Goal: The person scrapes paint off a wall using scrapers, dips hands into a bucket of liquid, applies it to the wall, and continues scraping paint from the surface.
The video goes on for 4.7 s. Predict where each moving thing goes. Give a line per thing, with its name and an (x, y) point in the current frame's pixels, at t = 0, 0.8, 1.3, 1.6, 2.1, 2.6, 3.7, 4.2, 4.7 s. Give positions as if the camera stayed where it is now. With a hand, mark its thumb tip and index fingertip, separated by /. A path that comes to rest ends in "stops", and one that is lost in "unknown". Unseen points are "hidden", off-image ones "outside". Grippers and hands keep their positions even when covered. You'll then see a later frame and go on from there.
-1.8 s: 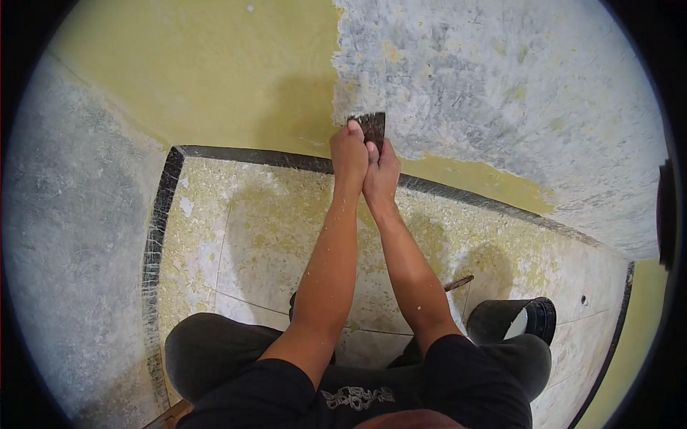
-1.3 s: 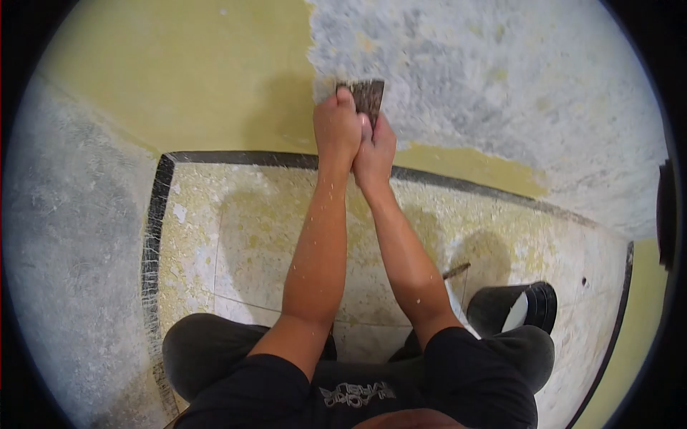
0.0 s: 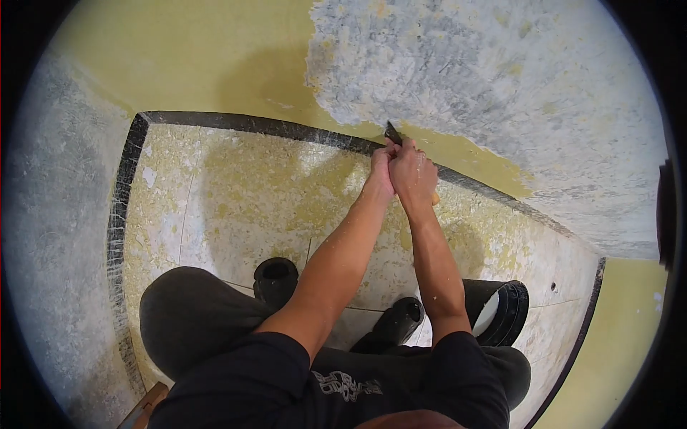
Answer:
metal paint scraper with wooden handle: (400, 146) (373, 139) (372, 139) (400, 147) (391, 147) (416, 153) (397, 144) (387, 141) (383, 144)
left hand: (392, 139)/(404, 144) (370, 138)/(379, 139) (368, 140)/(380, 138) (395, 148)/(406, 148) (386, 142)/(396, 142) (400, 147)/(418, 140) (388, 135)/(407, 134) (391, 138)/(396, 137) (381, 140)/(387, 139)
right hand: (399, 146)/(408, 150) (370, 141)/(379, 143) (372, 143)/(379, 144) (395, 148)/(404, 153) (388, 147)/(399, 152) (410, 157)/(411, 159) (396, 150)/(390, 138) (385, 149)/(387, 138) (378, 152)/(380, 139)

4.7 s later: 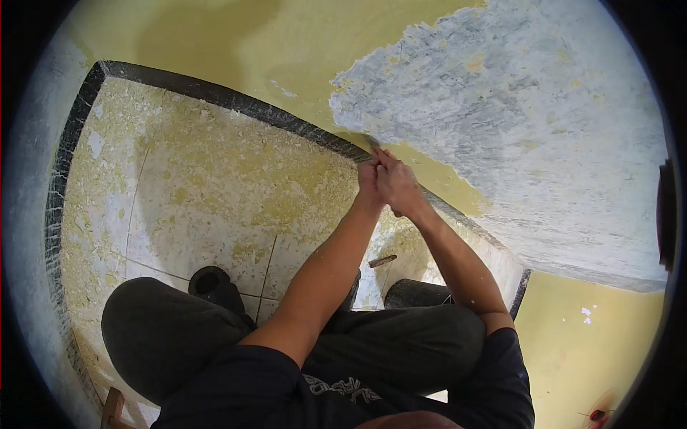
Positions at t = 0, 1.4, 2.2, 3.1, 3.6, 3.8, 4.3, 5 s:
metal paint scraper with wooden handle: (380, 158) (369, 153) (351, 151) (360, 149) (341, 148) (354, 151) stops
left hand: (375, 151)/(383, 152) (366, 147)/(375, 150) (344, 139)/(360, 146) (349, 134)/(362, 144) (330, 135)/(347, 138) (341, 136)/(355, 145) (336, 137)/(352, 147) (342, 141)/(357, 154)
right hand: (380, 168)/(378, 153) (374, 161)/(368, 151) (358, 155)/(355, 142) (363, 152)/(356, 141) (346, 153)/(343, 140) (356, 153)/(349, 141) (352, 155)/(342, 144) (359, 159)/(350, 149)

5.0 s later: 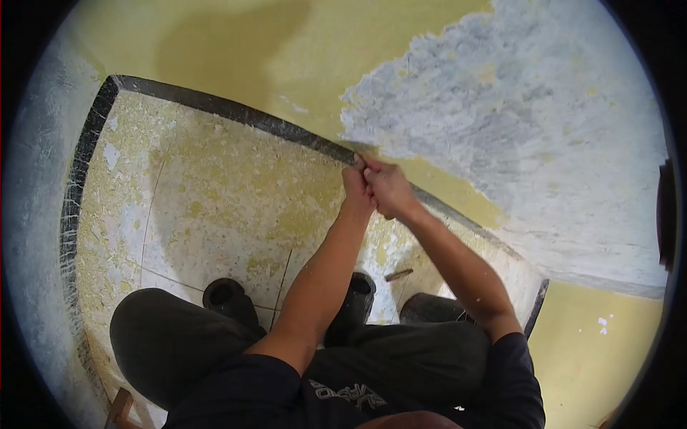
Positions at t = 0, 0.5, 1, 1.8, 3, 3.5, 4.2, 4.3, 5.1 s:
metal paint scraper with wooden handle: (364, 166) (365, 161) (356, 160) (363, 160) (363, 158) (340, 152) (354, 157) stops
left hand: (356, 156)/(371, 169) (355, 145)/(371, 158) (350, 146)/(363, 159) (358, 149)/(369, 164) (351, 140)/(365, 156) (334, 135)/(349, 151) (341, 136)/(357, 150) (336, 135)/(353, 148) (338, 140)/(355, 152)
right hand: (373, 175)/(364, 164) (370, 166)/(363, 153) (362, 164)/(353, 152) (368, 167)/(361, 153) (368, 166)/(361, 152) (347, 157)/(339, 142) (362, 166)/(354, 146) stops

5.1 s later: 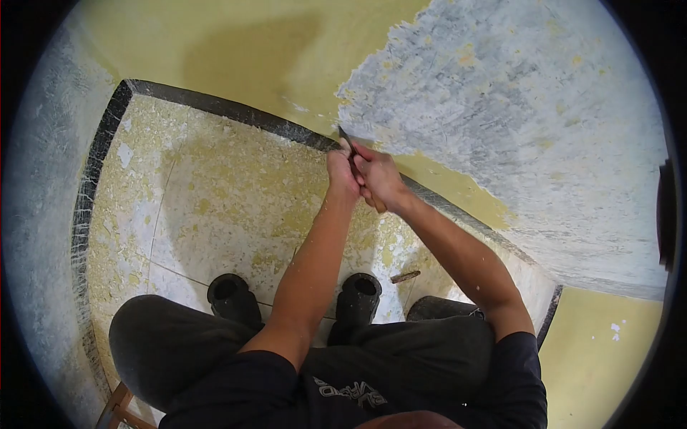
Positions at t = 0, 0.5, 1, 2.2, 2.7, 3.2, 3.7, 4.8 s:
metal paint scraper with wooden handle: (353, 156) (357, 157) (378, 150) (350, 146) (357, 150) (348, 149) (341, 150) (353, 156)
left hand: (339, 138)/(356, 149) (342, 140)/(358, 155) (361, 130)/(380, 147) (339, 124)/(357, 140) (349, 131)/(362, 147) (336, 128)/(355, 147) (335, 132)/(351, 145) (337, 135)/(357, 148)
right hand: (358, 159)/(348, 144) (362, 159)/(350, 149) (380, 157)/(372, 138) (356, 155)/(348, 135) (362, 155)/(354, 138) (353, 158)/(346, 140) (350, 157)/(342, 143) (358, 161)/(347, 152)

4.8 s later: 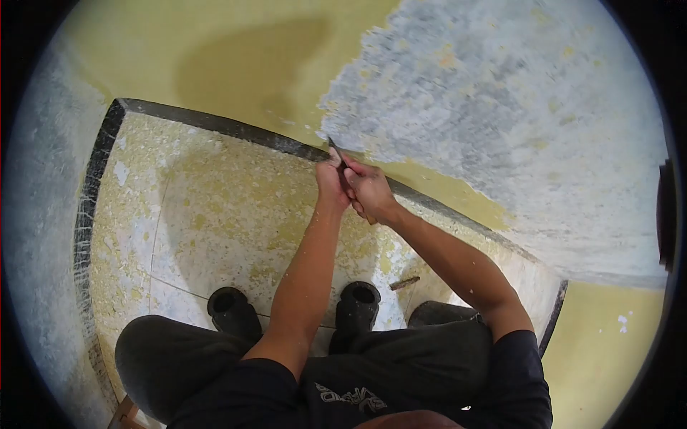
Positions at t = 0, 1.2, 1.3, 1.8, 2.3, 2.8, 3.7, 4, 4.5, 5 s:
metal paint scraper with wooden handle: (342, 166) (392, 188) (390, 185) (375, 184) (377, 182) (373, 180) (361, 176) (350, 174) (377, 194) (366, 183)
left hand: (326, 145)/(346, 158) (385, 178)/(399, 182) (382, 177)/(396, 180) (373, 175)/(384, 178) (372, 176)/(382, 182) (363, 169)/(373, 176) (352, 165)/(365, 178) (343, 165)/(357, 175) (372, 186)/(376, 192) (358, 168)/(365, 176)
right hand: (347, 172)/(336, 163) (396, 193)/(388, 177) (393, 192)/(385, 176) (376, 191)/(373, 174) (373, 190)/(372, 174) (374, 188)/(372, 173) (362, 183)/(357, 173) (349, 179)/(346, 175) (382, 207)/(376, 201) (368, 183)/(359, 192)

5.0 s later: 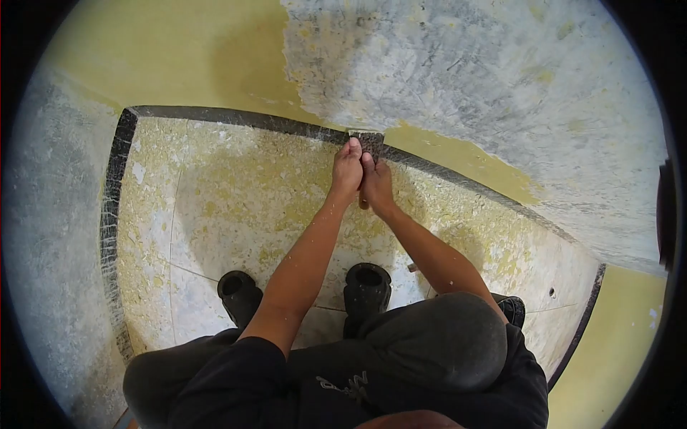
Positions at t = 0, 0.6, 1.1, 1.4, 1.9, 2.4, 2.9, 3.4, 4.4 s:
metal paint scraper with wooden handle: (366, 154) (367, 144) (370, 148) (371, 145) (397, 157) (413, 146) (431, 163) (478, 165) (501, 168)
left hand: (356, 139)/(366, 148) (352, 125)/(361, 142) (359, 132)/(368, 141) (357, 127)/(367, 138) (387, 141)/(392, 156) (403, 131)/(410, 149) (425, 164)/(425, 162) (429, 188)/(422, 144) (435, 192)/(438, 182)
right hand: (367, 155)/(359, 165) (364, 141)/(362, 139) (367, 146)/(365, 147) (368, 144)/(364, 141) (393, 156)/(381, 159) (412, 146)/(399, 148) (430, 165)/(418, 168) (479, 164)/(471, 162) (498, 168)/(495, 159)

